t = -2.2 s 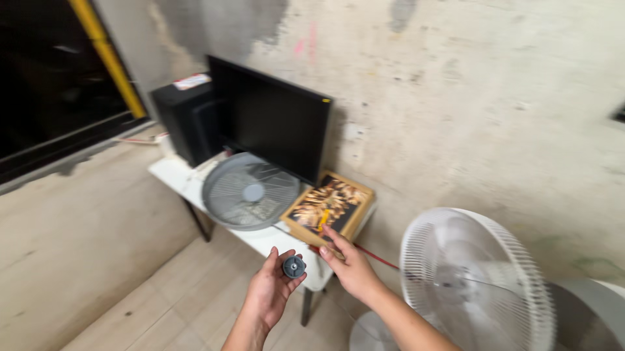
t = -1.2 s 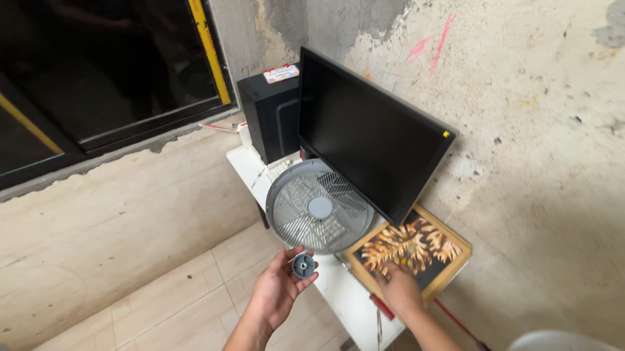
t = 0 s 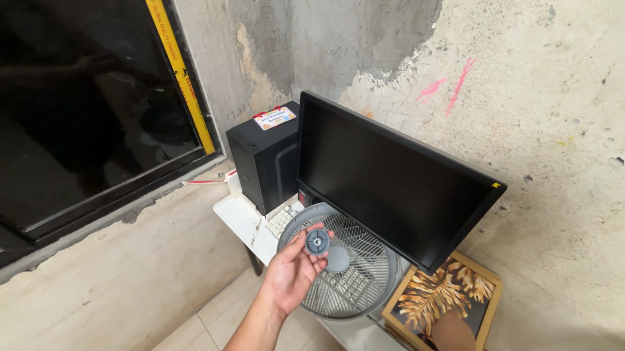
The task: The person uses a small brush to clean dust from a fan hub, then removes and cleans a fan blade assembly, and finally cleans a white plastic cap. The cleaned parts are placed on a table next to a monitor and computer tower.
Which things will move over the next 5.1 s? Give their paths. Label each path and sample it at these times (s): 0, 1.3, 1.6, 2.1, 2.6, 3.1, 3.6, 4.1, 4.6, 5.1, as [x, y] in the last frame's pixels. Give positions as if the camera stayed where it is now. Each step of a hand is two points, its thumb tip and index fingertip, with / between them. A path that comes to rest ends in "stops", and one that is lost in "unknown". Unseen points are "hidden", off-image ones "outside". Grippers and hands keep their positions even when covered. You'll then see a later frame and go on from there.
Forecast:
round grey fan hub cap: [317, 242] [333, 236] [330, 235] [332, 235] [323, 232] [333, 237] [337, 238] [341, 226] [340, 229] [344, 233]
small yellow-handled paintbrush: hidden [361, 259] [355, 241] [358, 233] [367, 231] [361, 237] [368, 236] [377, 241] [396, 237] [394, 233]
left hand: [302, 232]/[320, 225] [318, 228]/[334, 223] [315, 226]/[332, 218] [316, 228]/[331, 220] [305, 224]/[325, 216] [321, 228]/[335, 222] [333, 234]/[338, 222] [343, 238]/[342, 216] [350, 243]/[335, 199] [352, 249]/[345, 200]
right hand: [433, 313]/[435, 308] [377, 263]/[371, 257] [368, 253]/[365, 251] [365, 250]/[364, 246] [380, 245]/[374, 232] [373, 252]/[369, 245] [376, 250]/[371, 245] [380, 240]/[374, 236] [401, 240]/[396, 234] [402, 241]/[394, 231]

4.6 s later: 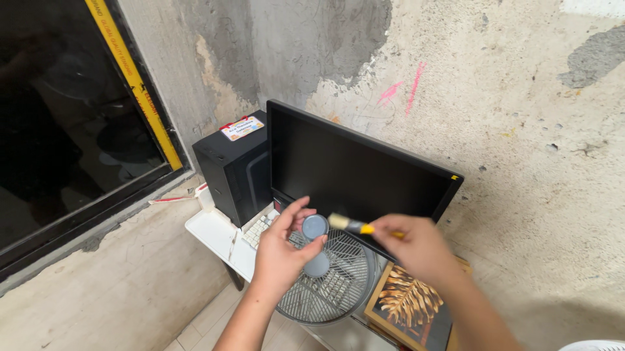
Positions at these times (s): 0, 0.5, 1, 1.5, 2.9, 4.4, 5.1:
round grey fan hub cap: [314, 227] [317, 230] [322, 231] [319, 229] [294, 221] [307, 229] [301, 227]
small yellow-handled paintbrush: [365, 228] [359, 222] [339, 239] [356, 218] [339, 230] [345, 234] [342, 229]
left hand: [324, 240]/[307, 199] [327, 246]/[317, 198] [329, 247]/[314, 192] [328, 245]/[307, 192] [298, 227]/[296, 205] [291, 223]/[305, 206] [305, 231]/[296, 199]
right hand: [373, 232]/[369, 227] [372, 233]/[365, 224] [362, 250]/[350, 239] [372, 237]/[364, 222] [355, 234]/[350, 227] stops

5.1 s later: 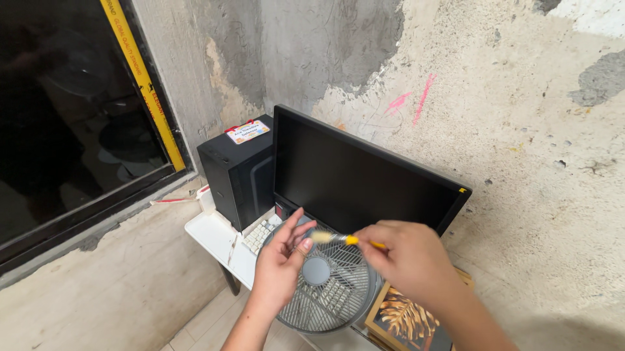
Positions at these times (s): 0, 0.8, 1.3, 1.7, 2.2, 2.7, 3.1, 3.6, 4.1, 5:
round grey fan hub cap: [307, 235] [332, 237] [328, 234] [328, 234] [309, 234] [301, 236] [328, 237] [347, 227] [316, 243] [310, 272]
small yellow-handled paintbrush: [350, 240] [355, 235] [364, 230] [344, 238] [331, 245] [322, 252] [354, 245] [382, 242] [372, 240] [349, 273]
left hand: [311, 240]/[302, 207] [340, 255]/[331, 221] [336, 249]/[328, 218] [337, 251]/[328, 217] [316, 250]/[309, 221] [303, 252]/[299, 223] [330, 251]/[328, 225] [354, 240]/[342, 216] [321, 254]/[312, 235] [311, 277]/[307, 262]
right hand: [363, 248]/[360, 241] [369, 246]/[373, 246] [372, 241]/[370, 237] [355, 244]/[355, 241] [339, 255]/[342, 255] [331, 263]/[334, 261] [372, 249]/[370, 250] [401, 246]/[393, 242] [381, 241]/[376, 236] [353, 276]/[351, 274]

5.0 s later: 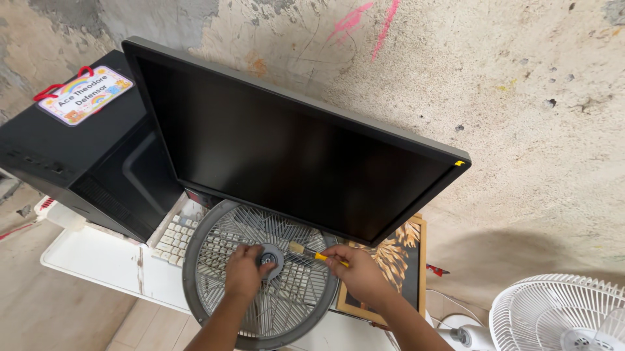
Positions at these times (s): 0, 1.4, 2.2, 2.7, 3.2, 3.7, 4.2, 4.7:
round grey fan hub cap: [269, 259] [303, 277] stops
small yellow-handled paintbrush: [319, 256] [383, 280] [389, 281] stops
clear plastic fan blade assembly: hidden [584, 348] [584, 348] [573, 335] [572, 334] outside [574, 350] [507, 332]
left hand: [272, 265]/[261, 248] [342, 314]/[334, 300] [537, 348]/[528, 330] outside/[517, 319] [540, 348]/[525, 324] outside/[518, 338] [520, 341]/[506, 312] outside/[455, 282]
right hand: [327, 262]/[323, 257] [391, 302]/[388, 288] outside outside/[598, 340] [579, 348]/[586, 340] outside outside outside

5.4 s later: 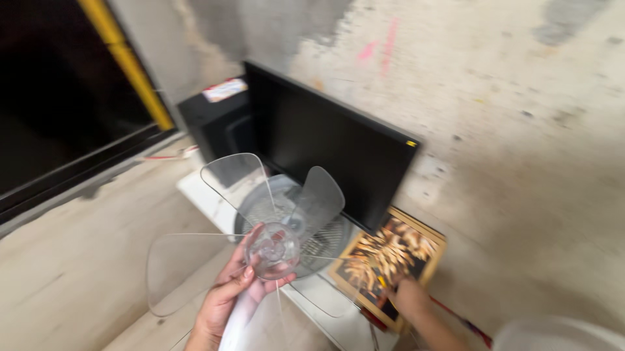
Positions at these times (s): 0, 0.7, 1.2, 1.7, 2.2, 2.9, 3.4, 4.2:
small yellow-handled paintbrush: [382, 281] [386, 284] [353, 243] [130, 180] [108, 185] [80, 164] [60, 157] [52, 160]
clear plastic fan blade assembly: [273, 250] [222, 249] [82, 229] [45, 204] [31, 205] outside outside outside
left hand: [251, 270]/[263, 225] [205, 277]/[212, 221] [58, 253]/[84, 197] [22, 223]/[59, 165] [12, 223]/[46, 166] outside/[9, 144] outside outside
right hand: [386, 291]/[394, 287] [383, 295]/[390, 289] [352, 246]/[349, 238] [139, 197]/[126, 182] [121, 212]/[111, 196] [87, 174]/[63, 166] [63, 211]/[45, 178] [64, 178]/[47, 160]

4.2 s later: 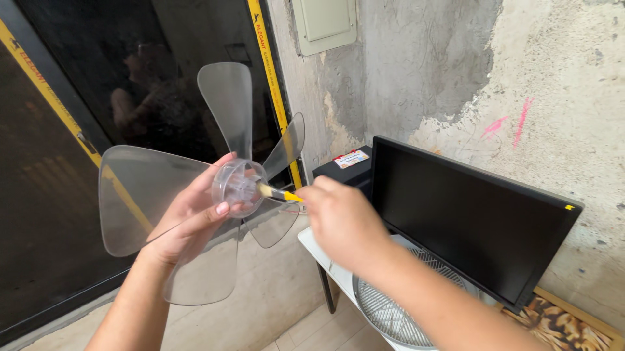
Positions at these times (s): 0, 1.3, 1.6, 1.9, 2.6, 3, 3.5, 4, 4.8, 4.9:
small yellow-handled paintbrush: [288, 196] [292, 187] [295, 179] [291, 179] [265, 189] [272, 182] [262, 191] [264, 192] [266, 196] [278, 188]
clear plastic fan blade assembly: [239, 188] [261, 165] [261, 156] [255, 160] [223, 158] [228, 160] stops
left hand: [228, 206]/[234, 155] [253, 197]/[265, 138] [253, 189]/[262, 134] [246, 188]/[260, 134] [212, 188]/[216, 127] [217, 197]/[220, 132] [223, 200]/[221, 135] [224, 201]/[222, 137] [225, 189]/[220, 126] [221, 187]/[218, 127]
right hand: [315, 207]/[304, 194] [305, 199]/[296, 191] [309, 191]/[297, 186] [305, 192]/[295, 184] [291, 203]/[281, 193] [283, 199]/[273, 183] [290, 198]/[273, 190] [293, 202]/[274, 188] [288, 203]/[272, 197] [299, 197]/[285, 191]

